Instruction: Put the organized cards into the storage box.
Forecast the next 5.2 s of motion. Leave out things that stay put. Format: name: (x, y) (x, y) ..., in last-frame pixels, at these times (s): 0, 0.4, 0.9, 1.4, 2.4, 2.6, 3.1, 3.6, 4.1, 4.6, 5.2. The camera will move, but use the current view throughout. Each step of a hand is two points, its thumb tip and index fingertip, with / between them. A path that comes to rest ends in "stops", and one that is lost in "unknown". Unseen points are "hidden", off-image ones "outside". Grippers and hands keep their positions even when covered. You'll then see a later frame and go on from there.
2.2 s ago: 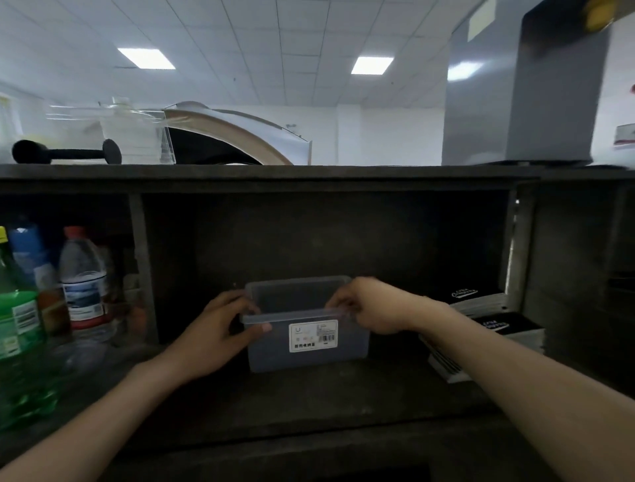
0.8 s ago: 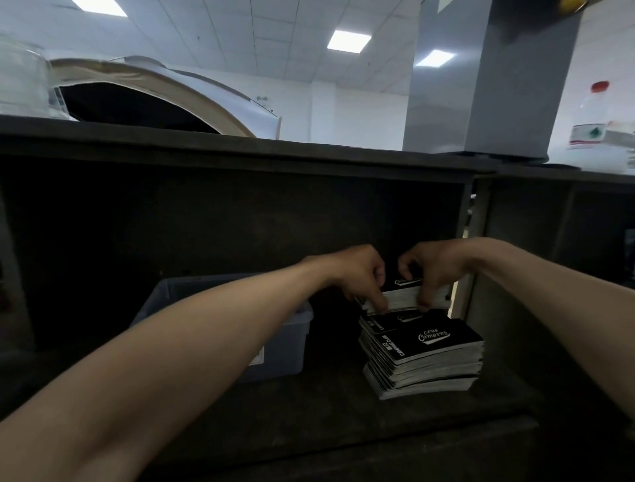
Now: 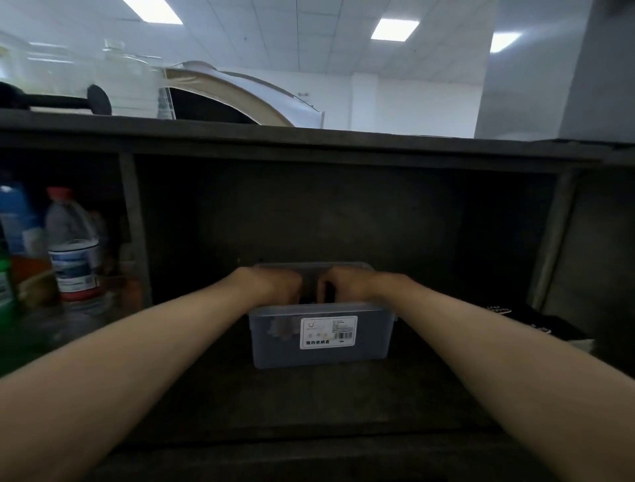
stack of black cards: (561, 334) (561, 334) (561, 334) (542, 340) (533, 300) (438, 258) (310, 286) stops
stack of black cards: (501, 313) (501, 313) (501, 313) (501, 313) (501, 313) (501, 313) (501, 313) (501, 313) (517, 327) (513, 324) (506, 317)
left hand: (297, 314)/(293, 310) (292, 305)/(287, 307) (316, 298)/(315, 291) (529, 364)/(494, 331) (511, 336)/(488, 298) (410, 285)/(404, 253) (281, 294)/(288, 282) (319, 284)/(309, 268) (498, 332)/(471, 301) (484, 338)/(473, 316) (473, 336)/(468, 311)
right hand: (323, 314)/(320, 306) (341, 303)/(343, 299) (361, 272)/(356, 266) (582, 367)/(549, 327) (568, 323)/(557, 278) (464, 282)/(464, 245) (326, 299)/(326, 278) (366, 270)/(372, 252) (533, 331)/(482, 303) (533, 341)/(498, 321) (522, 344)/(494, 314)

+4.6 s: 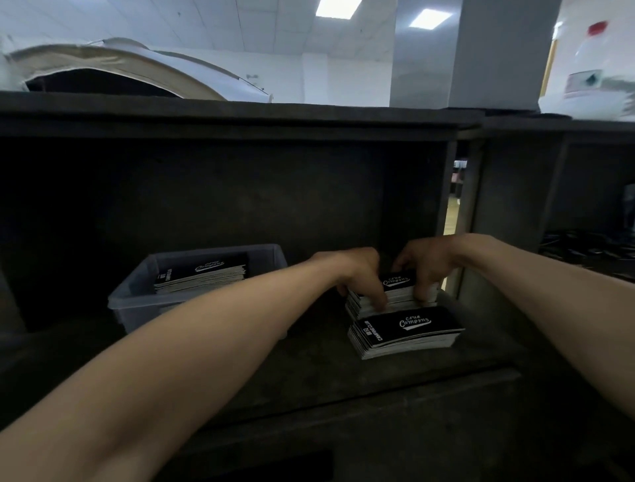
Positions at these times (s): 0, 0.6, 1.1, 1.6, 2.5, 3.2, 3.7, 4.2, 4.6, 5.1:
stack of black cards: (395, 290) (390, 284) (321, 221) (197, 270) (199, 284) (192, 342) stops
stack of black cards: (321, 314) (321, 314) (321, 314) (321, 314) (321, 314) (321, 314) (321, 314) (383, 305) (356, 253) (169, 289)
left hand: (382, 307)/(377, 287) (370, 307)/(370, 283) (301, 244)/(307, 225) (178, 287)/(197, 267) (190, 268)/(194, 266) (193, 281)/(199, 262) (354, 281)/(356, 269) (371, 312)/(373, 303) (346, 268)/(351, 251) (165, 295)/(180, 281)
right hand: (427, 304)/(399, 289) (414, 309)/(393, 283) (350, 245)/(332, 218) (215, 261)/(234, 260) (224, 271)/(241, 270) (232, 248)/(243, 258) (401, 294)/(399, 282) (413, 311)/(400, 299) (386, 268)/(376, 253) (214, 282)/(225, 273)

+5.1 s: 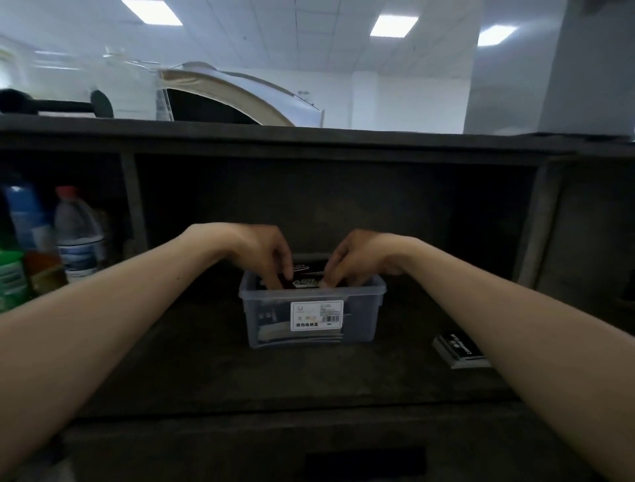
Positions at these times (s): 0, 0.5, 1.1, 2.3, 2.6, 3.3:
stack of black cards: (306, 285) (291, 322) stops
stack of black cards: (462, 350) (462, 350) (503, 352) (313, 272) (307, 286) (307, 286)
left hand: (280, 290)/(290, 280) (288, 290)/(296, 293) (497, 363)/(476, 341) (290, 285)/(286, 269) (306, 263)/(298, 265) (281, 242)/(282, 254)
right hand: (322, 284)/(326, 276) (327, 281)/(329, 289) (534, 375)/(509, 345) (328, 280)/(326, 260) (334, 253)/(335, 262) (328, 245)/(326, 253)

